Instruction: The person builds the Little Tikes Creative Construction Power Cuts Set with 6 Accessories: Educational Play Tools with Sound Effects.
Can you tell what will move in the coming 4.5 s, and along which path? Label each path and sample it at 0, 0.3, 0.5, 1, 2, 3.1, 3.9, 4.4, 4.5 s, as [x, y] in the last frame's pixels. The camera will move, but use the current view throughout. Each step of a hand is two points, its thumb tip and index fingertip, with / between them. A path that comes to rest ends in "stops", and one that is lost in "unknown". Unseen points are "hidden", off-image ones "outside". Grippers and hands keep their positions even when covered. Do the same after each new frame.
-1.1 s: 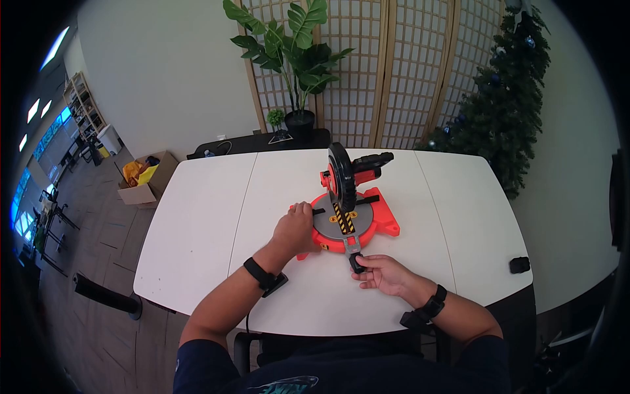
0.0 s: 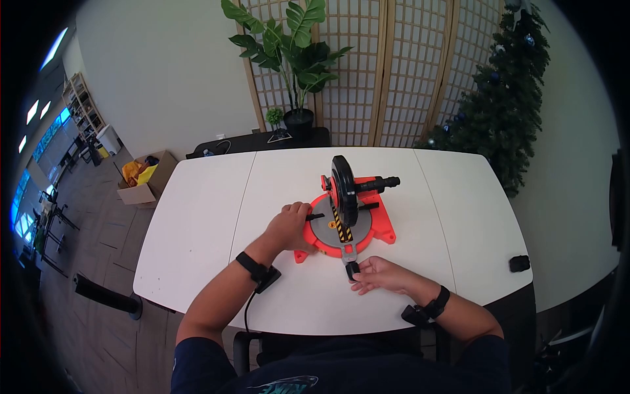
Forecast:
orange and black toy miter saw: [344, 219] [345, 220] [345, 220] [344, 221] [344, 221] [344, 237] stops
left hand: [313, 250]/[309, 207] [312, 250]/[308, 209] [313, 250]/[309, 209] [311, 253]/[308, 207] [314, 252]/[307, 206] [308, 265]/[308, 216] [247, 243]/[232, 205] [195, 246]/[179, 218] [191, 251]/[174, 225]
right hand: [353, 271]/[354, 273] [358, 275]/[359, 272] [370, 257]/[371, 246] [382, 238]/[380, 198] [377, 235]/[366, 200] [379, 261]/[366, 223] [439, 235]/[443, 220] [500, 238]/[495, 233] [511, 247]/[500, 237]

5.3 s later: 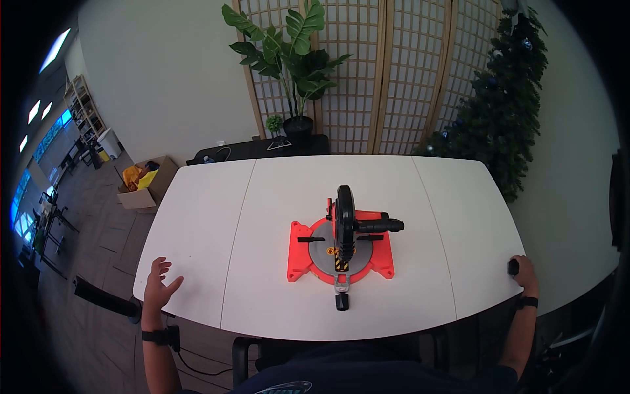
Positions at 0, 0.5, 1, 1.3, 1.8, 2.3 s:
black rectangular plastic cover: [515, 267] [501, 239] [470, 233] [454, 225] [421, 206] [395, 186]
left hand: [181, 277]/[164, 256] [185, 268]/[172, 248] [196, 259]/[187, 243] [206, 246]/[196, 243] [244, 237]/[234, 211] [284, 233]/[281, 142]
right hand: [515, 272]/[513, 256] [492, 246]/[501, 223] [462, 247]/[473, 220] [444, 244]/[451, 203] [425, 234]/[430, 180] [426, 234]/[420, 146]

